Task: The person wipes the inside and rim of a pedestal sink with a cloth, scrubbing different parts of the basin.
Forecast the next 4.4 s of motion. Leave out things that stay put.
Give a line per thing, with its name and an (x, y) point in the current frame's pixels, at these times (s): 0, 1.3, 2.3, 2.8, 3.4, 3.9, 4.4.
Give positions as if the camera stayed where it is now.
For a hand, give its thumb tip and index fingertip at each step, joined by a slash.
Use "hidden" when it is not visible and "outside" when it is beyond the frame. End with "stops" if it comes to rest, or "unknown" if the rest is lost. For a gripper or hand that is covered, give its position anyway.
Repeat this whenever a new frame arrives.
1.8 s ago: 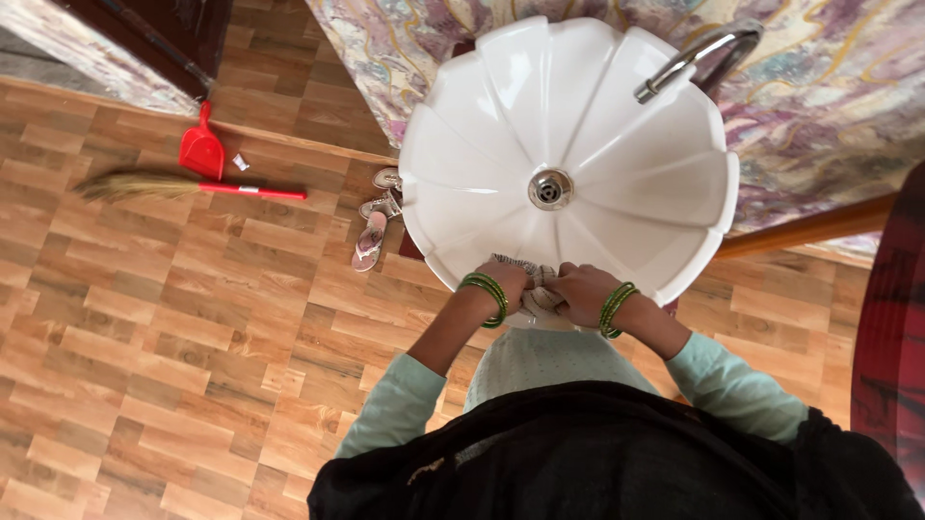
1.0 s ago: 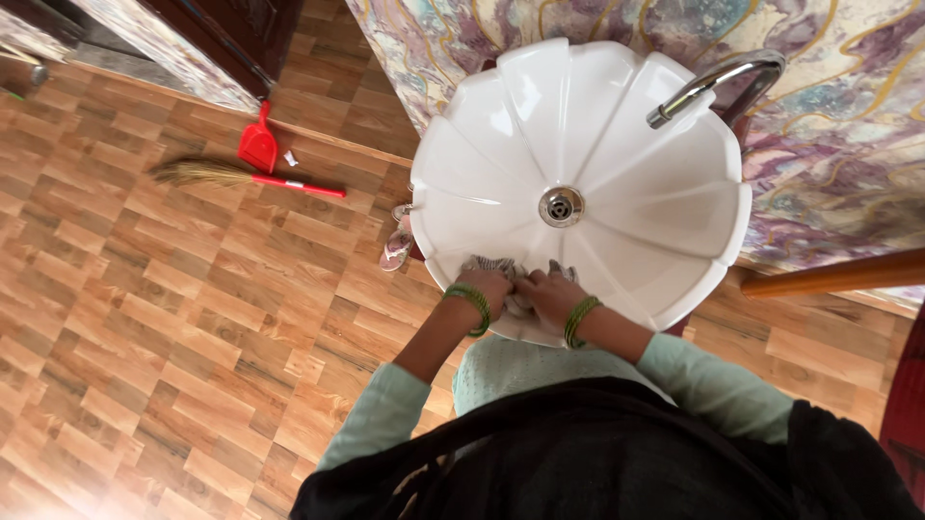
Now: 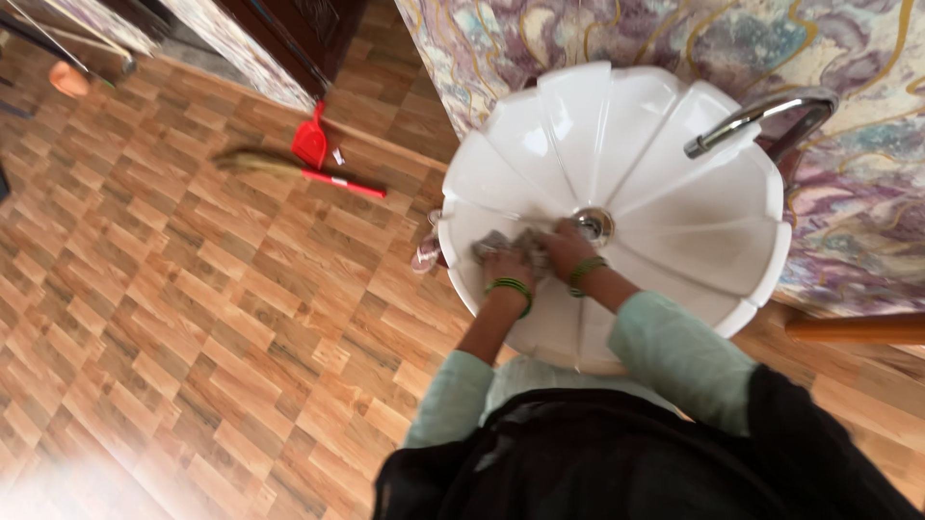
grey patterned cloth: (526, 248) (451, 215) (528, 188) (483, 122) (546, 132) (559, 161) (598, 98)
left hand: (527, 270)/(520, 255) (469, 248)/(462, 222) (523, 217)/(522, 205) (484, 156)/(483, 133) (541, 158)/(543, 135) (550, 197)/(551, 178) (580, 148)/(584, 130)
right hand: (552, 254)/(542, 244) (487, 228)/(475, 209) (542, 212)/(542, 192) (504, 161)/(506, 130) (557, 163)/(557, 141) (577, 186)/(570, 170) (616, 126)/(612, 103)

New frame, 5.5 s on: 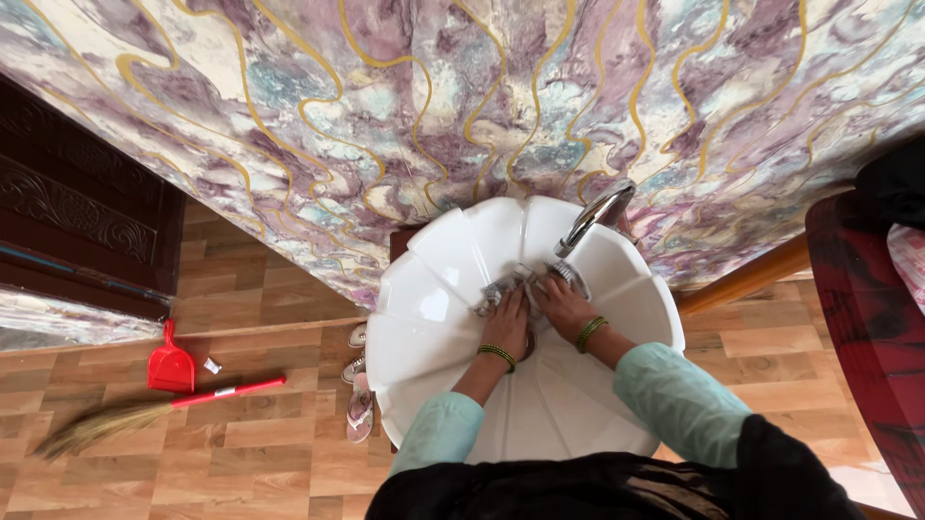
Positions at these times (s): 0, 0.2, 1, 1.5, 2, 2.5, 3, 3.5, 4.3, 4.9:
grey patterned cloth: (529, 283) (549, 245) (538, 336) (535, 359) (523, 372) (497, 353) (518, 377) (522, 404) (518, 423) (532, 422)
left hand: (521, 320)/(522, 293) (550, 295)/(543, 258) (548, 375)/(538, 344) (539, 385)/(529, 351) (529, 401)/(520, 387) (506, 382)/(497, 363) (524, 408)/(518, 392) (523, 437)/(517, 422) (512, 464)/(518, 441) (530, 456)/(525, 430)
right hand: (549, 304)/(535, 283) (565, 274)/(554, 254) (560, 359)/(545, 331) (559, 376)/(538, 347) (554, 390)/(532, 370) (525, 376)/(509, 355) (541, 402)/(527, 378) (550, 430)/(533, 408) (546, 446)/(527, 425) (562, 445)/(552, 428)

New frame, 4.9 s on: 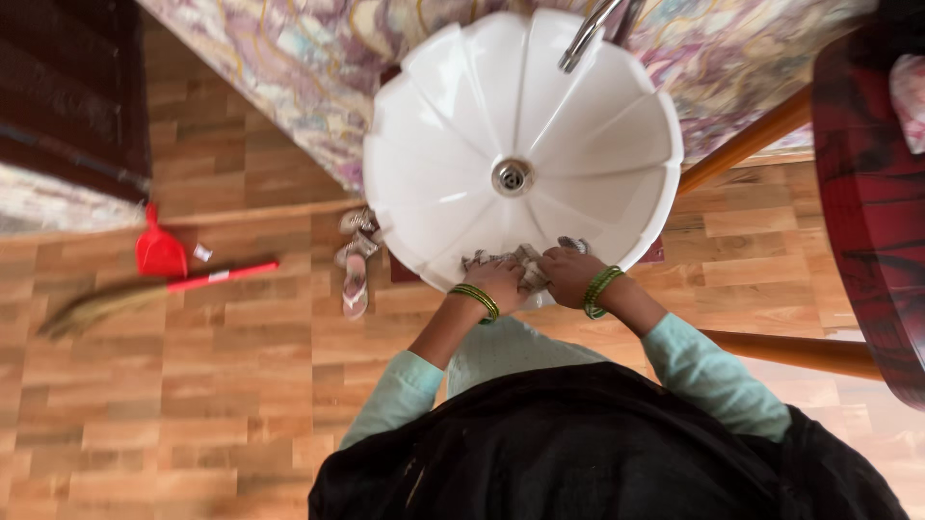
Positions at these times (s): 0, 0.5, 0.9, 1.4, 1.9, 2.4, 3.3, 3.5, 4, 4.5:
grey patterned cloth: (526, 264) (516, 236) (527, 262) (525, 268) (515, 237) (500, 216) (497, 221) (493, 265) (498, 213) (501, 228)
left hand: (524, 291)/(519, 274) (516, 260)/(507, 234) (534, 281)/(521, 271) (535, 287)/(519, 270) (509, 265)/(504, 230) (503, 248)/(500, 218) (486, 246)/(492, 216) (484, 283)/(486, 260) (489, 242)/(495, 212) (500, 257)/(498, 228)
right hand: (555, 283)/(546, 271) (540, 258)/(532, 241) (550, 276)/(530, 252) (554, 277)/(536, 263) (538, 255)/(529, 235) (520, 244)/(517, 224) (517, 243)/(510, 211) (515, 286)/(513, 262) (522, 242)/(515, 220) (522, 256)/(519, 239)

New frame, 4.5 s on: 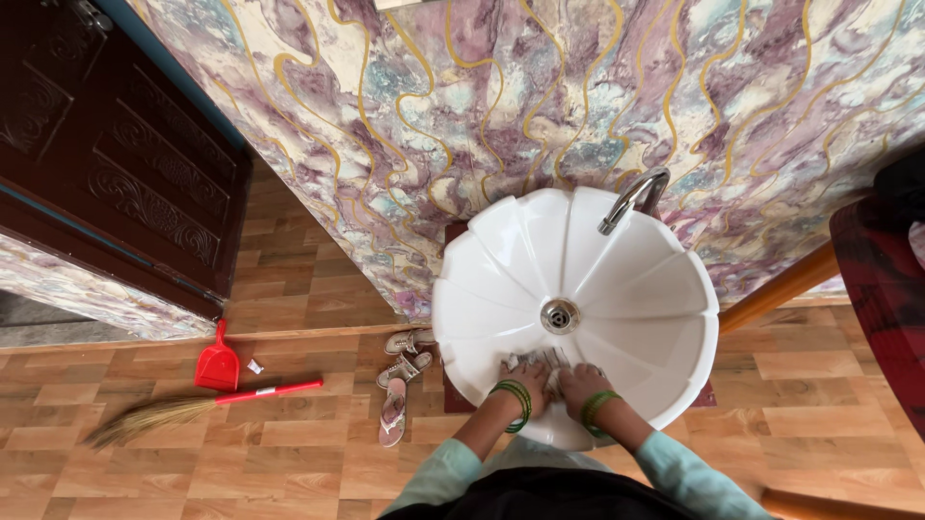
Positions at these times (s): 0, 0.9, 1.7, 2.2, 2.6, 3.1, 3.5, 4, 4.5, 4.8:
grey patterned cloth: (549, 367) (553, 352) (551, 344) (554, 330) (555, 287) (535, 297) (552, 319) (553, 300) (545, 298) (553, 315)
left hand: (549, 395)/(546, 366) (558, 386)/(549, 358) (558, 377)/(548, 349) (564, 346)/(549, 317) (555, 340)/(551, 307) (546, 343)/(535, 311) (561, 366)/(552, 334) (564, 350)/(554, 316) (560, 350)/(548, 312) (566, 357)/(554, 326)
right hand: (570, 395)/(566, 378) (575, 381)/(568, 362) (567, 367)/(561, 345) (564, 336)/(562, 327) (569, 330)/(560, 295) (548, 320)/(537, 297) (573, 351)/(562, 326) (566, 322)/(559, 303) (560, 320)/(549, 302) (572, 339)/(563, 317)

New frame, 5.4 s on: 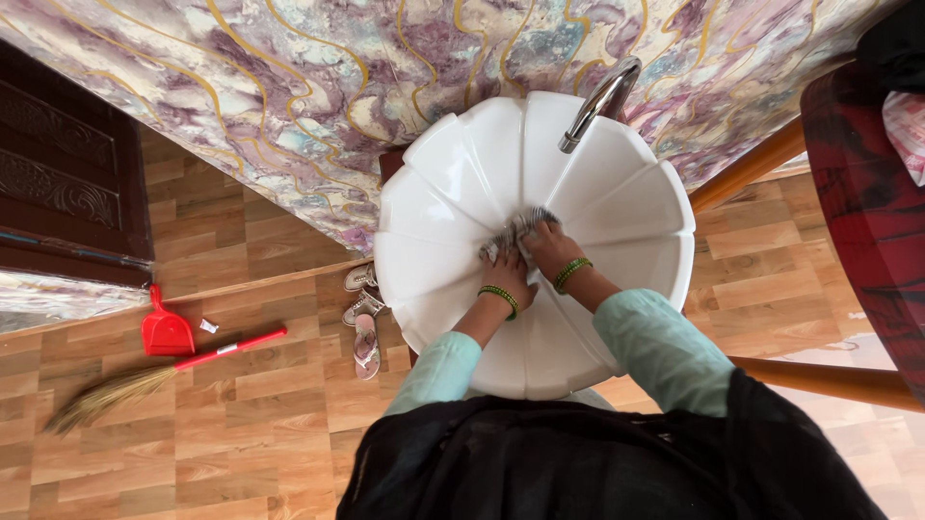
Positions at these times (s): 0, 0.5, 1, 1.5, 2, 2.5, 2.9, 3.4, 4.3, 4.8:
grey patterned cloth: (516, 233) (503, 223) (503, 246) (513, 242) (509, 221) (496, 226) (522, 245) (505, 228) (480, 299) (403, 275)
left hand: (537, 286)/(521, 253) (526, 278)/(509, 241) (523, 292)/(508, 255) (539, 299)/(518, 259) (542, 287)/(518, 239) (517, 284)/(500, 239) (547, 308)/(528, 265) (530, 301)/(513, 243) (512, 331)/(484, 306) (439, 313)/(420, 290)
right hand: (536, 251)/(528, 241) (524, 248)/(509, 228) (527, 259)/(510, 245) (536, 256)/(523, 244) (529, 244)/(515, 226) (517, 243)/(507, 223) (540, 255)/(532, 243) (525, 241)/(513, 227) (517, 309)/(492, 292) (444, 289)/(411, 277)

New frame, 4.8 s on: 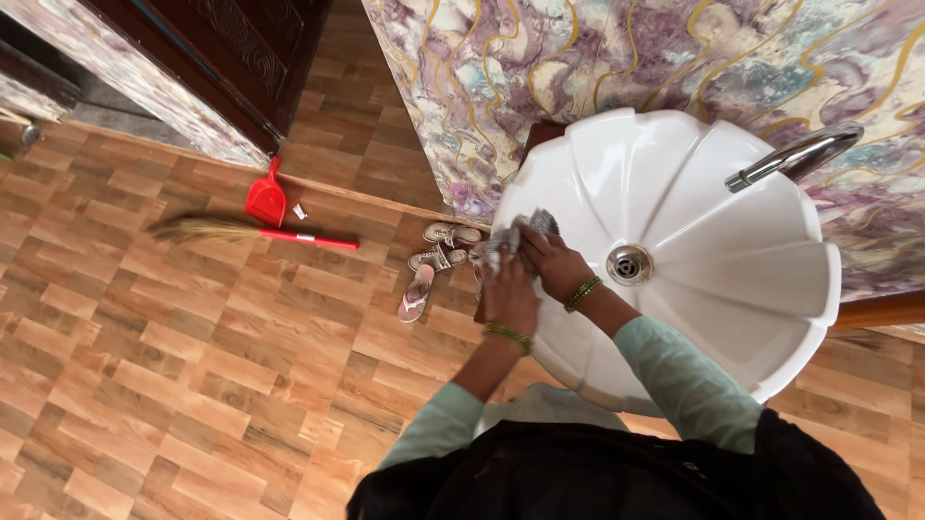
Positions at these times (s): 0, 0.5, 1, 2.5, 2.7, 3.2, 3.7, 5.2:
grey patterned cloth: (516, 238) (522, 237) (538, 244) (573, 294) (570, 296) (595, 296) (628, 349) (650, 350)
left hand: (532, 287)/(524, 258) (540, 296)/(526, 272) (565, 304)/(545, 269) (605, 324)/(581, 299) (603, 326)/(579, 295) (612, 323)/(598, 297) (632, 384)/(623, 365) (659, 389)/(653, 353)
right hand: (546, 268)/(522, 244) (541, 268)/(525, 240) (565, 288)/(548, 252) (608, 313)/(581, 295) (613, 311)/(584, 294) (623, 319)/(606, 303) (655, 375)/(632, 356) (655, 372)/(644, 346)

